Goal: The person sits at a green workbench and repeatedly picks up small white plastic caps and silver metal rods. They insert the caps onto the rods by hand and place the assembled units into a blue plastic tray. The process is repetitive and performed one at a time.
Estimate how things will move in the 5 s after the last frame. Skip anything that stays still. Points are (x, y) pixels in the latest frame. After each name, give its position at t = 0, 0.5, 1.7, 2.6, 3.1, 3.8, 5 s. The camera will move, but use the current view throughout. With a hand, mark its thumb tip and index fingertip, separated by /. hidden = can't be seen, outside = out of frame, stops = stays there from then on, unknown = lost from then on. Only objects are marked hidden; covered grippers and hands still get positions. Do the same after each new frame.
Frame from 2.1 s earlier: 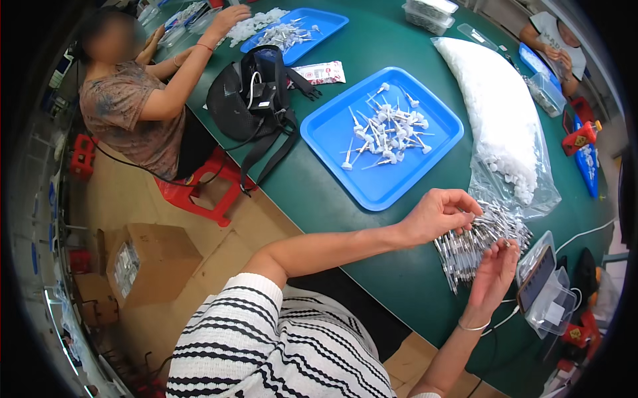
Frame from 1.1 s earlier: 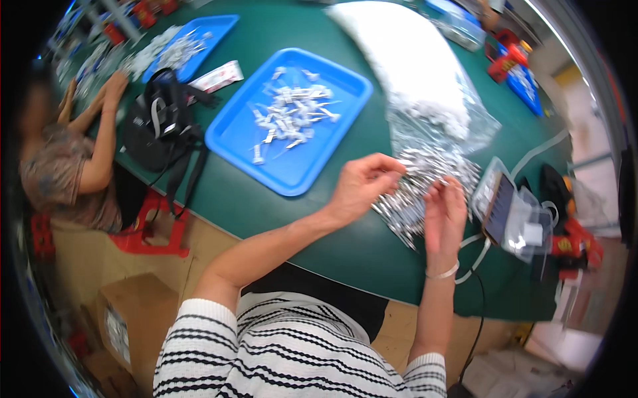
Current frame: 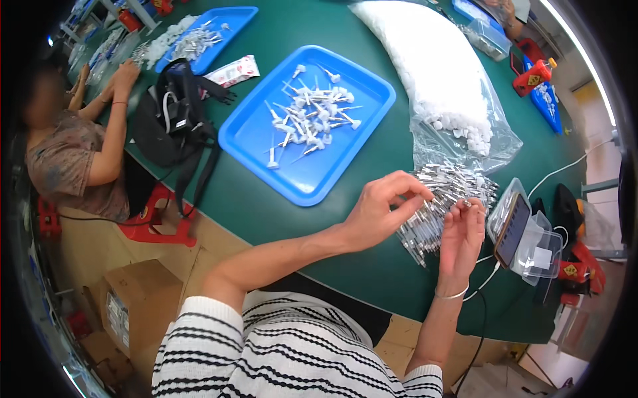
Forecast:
silver metal rod: (467, 204) (473, 199) hidden (478, 184) (480, 204) (479, 209) (462, 206)
left hand: (419, 200)/(428, 195) (319, 121)/(320, 106) (344, 108)/(350, 95) (396, 202)/(406, 200) (413, 167)/(421, 162) (419, 165)/(424, 157) (419, 180)/(428, 170)
right hand: (478, 209)/(472, 200) (485, 206)/(481, 194) (477, 203)/(480, 195) (484, 191)/(485, 183) (483, 208)/(482, 199) (479, 210)/(476, 200) (458, 205)/(455, 197)

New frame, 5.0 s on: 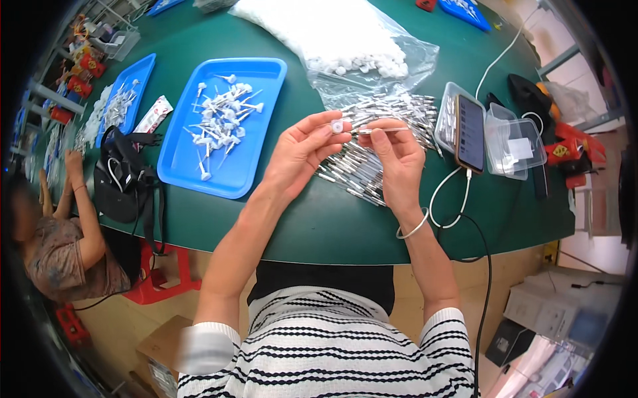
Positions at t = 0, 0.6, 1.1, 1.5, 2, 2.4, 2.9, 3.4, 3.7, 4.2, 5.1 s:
silver metal rod: (383, 130) (381, 132) (378, 132) (379, 133) (378, 133) (371, 138) stops
small white plastic cap: (337, 126) (344, 133) (345, 135) (345, 136) (344, 137) stops
right hand: (378, 131)/(372, 126) (372, 132)/(369, 129) (369, 134)/(367, 131) (366, 135)/(364, 131) (367, 136)/(364, 132) (361, 140)/(364, 134) (364, 138)/(368, 136) (364, 139)/(369, 136) (363, 138)/(367, 135) (362, 140)/(366, 135) (362, 141)/(368, 140)

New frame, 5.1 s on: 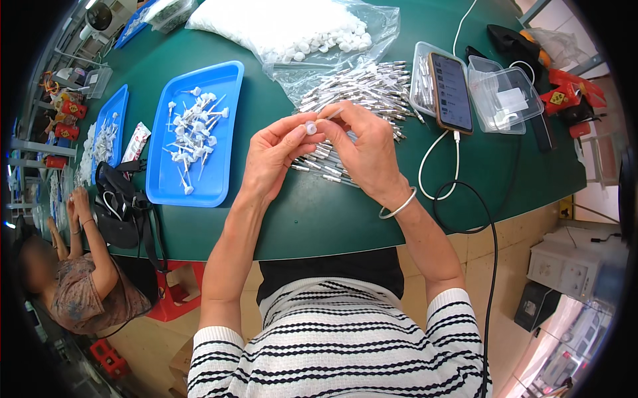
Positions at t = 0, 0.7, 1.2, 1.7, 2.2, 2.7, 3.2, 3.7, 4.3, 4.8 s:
silver metal rod: (329, 115) (329, 117) (330, 117) (329, 122) (329, 121) (330, 121) (329, 120) (326, 128) (325, 130) hidden
left hand: (303, 126)/(314, 116) (303, 127)/(313, 116) (302, 127)/(313, 116) (303, 126)/(313, 117) (303, 127)/(312, 117) (303, 127)/(311, 116) (304, 128)/(304, 109) (309, 133)/(304, 110) (307, 137)/(309, 121) (313, 142)/(315, 126)
right hand: (322, 124)/(328, 121) (323, 124)/(327, 122) (323, 125)/(327, 121) (324, 128)/(325, 122) (324, 127)/(322, 119) (322, 127)/(321, 120) (322, 124)/(317, 118) (328, 133)/(329, 131) (326, 134)/(330, 132) (322, 139)/(322, 138)

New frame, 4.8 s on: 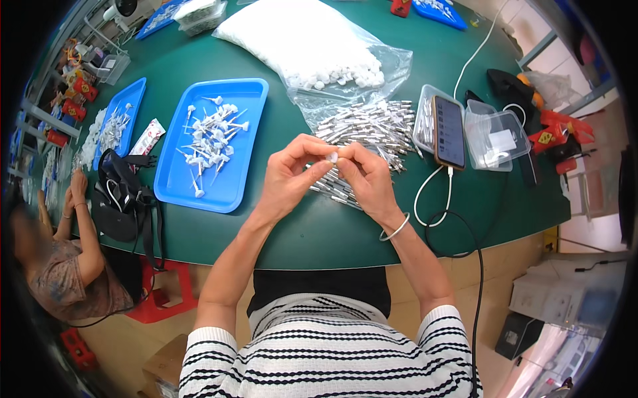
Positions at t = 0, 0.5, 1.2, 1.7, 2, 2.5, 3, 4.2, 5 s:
left hand: (331, 165)/(334, 151) (329, 168)/(336, 153) (324, 156)/(323, 150) (320, 156)/(316, 153) (326, 158)/(317, 155) (322, 151)/(326, 155) (318, 146)/(322, 157) (324, 152)/(323, 157) (324, 149)/(327, 158)
right hand: (338, 163)/(337, 163) (342, 162)/(333, 162) (340, 158)/(339, 150) (338, 160)/(338, 151) (337, 161)/(340, 150) (337, 163)/(340, 152) (336, 165)/(338, 154) (338, 163)/(342, 152) (336, 164)/(336, 147)

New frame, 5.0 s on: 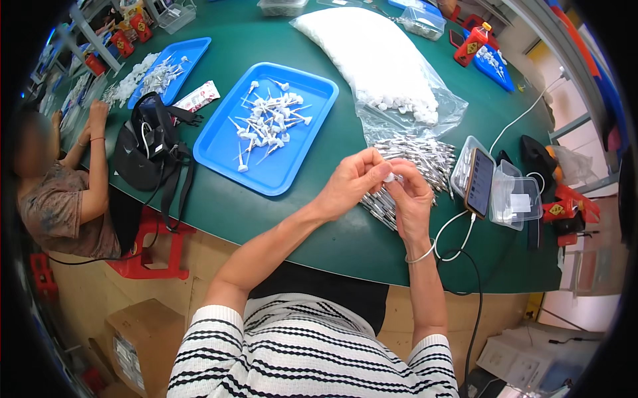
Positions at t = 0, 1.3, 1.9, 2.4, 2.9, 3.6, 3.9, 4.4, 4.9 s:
silver metal rod: hidden (391, 162) (408, 169) (409, 174) (411, 174) (428, 175) (456, 172) (433, 170) (397, 163)
left hand: (386, 165)/(384, 174) (373, 169)/(368, 168) (384, 173)/(382, 180) (384, 177)/(382, 182) (386, 177)/(384, 178) (390, 168)/(391, 168) (381, 108)/(382, 103) (386, 153)/(381, 148) (374, 171)/(377, 158)
right hand: (388, 182)/(393, 166) (401, 175)/(398, 165) (401, 174)/(396, 171) (401, 180)/(395, 176) (403, 178)/(399, 172) (420, 175)/(420, 167) (450, 170)/(448, 163) (427, 169)/(425, 163) (396, 162)/(387, 158)

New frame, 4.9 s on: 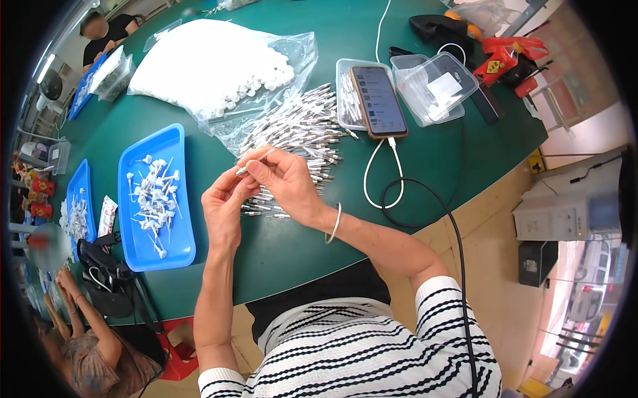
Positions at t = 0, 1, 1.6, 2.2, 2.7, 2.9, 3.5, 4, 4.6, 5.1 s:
silver metal rod: (255, 161) (267, 152) (266, 158) (267, 156) (269, 155) (269, 156) (265, 160) stops
left hand: (249, 179)/(247, 163) (245, 175)/(250, 164) (232, 168)/(245, 160) (239, 171)/(249, 164) stops
right hand: (251, 163)/(243, 164) (265, 152)/(256, 154) (262, 161)/(257, 161) (262, 159)/(258, 159) (260, 160)/(259, 160) (262, 161)/(260, 160) (257, 162)/(259, 162) (256, 165)/(257, 162) stops

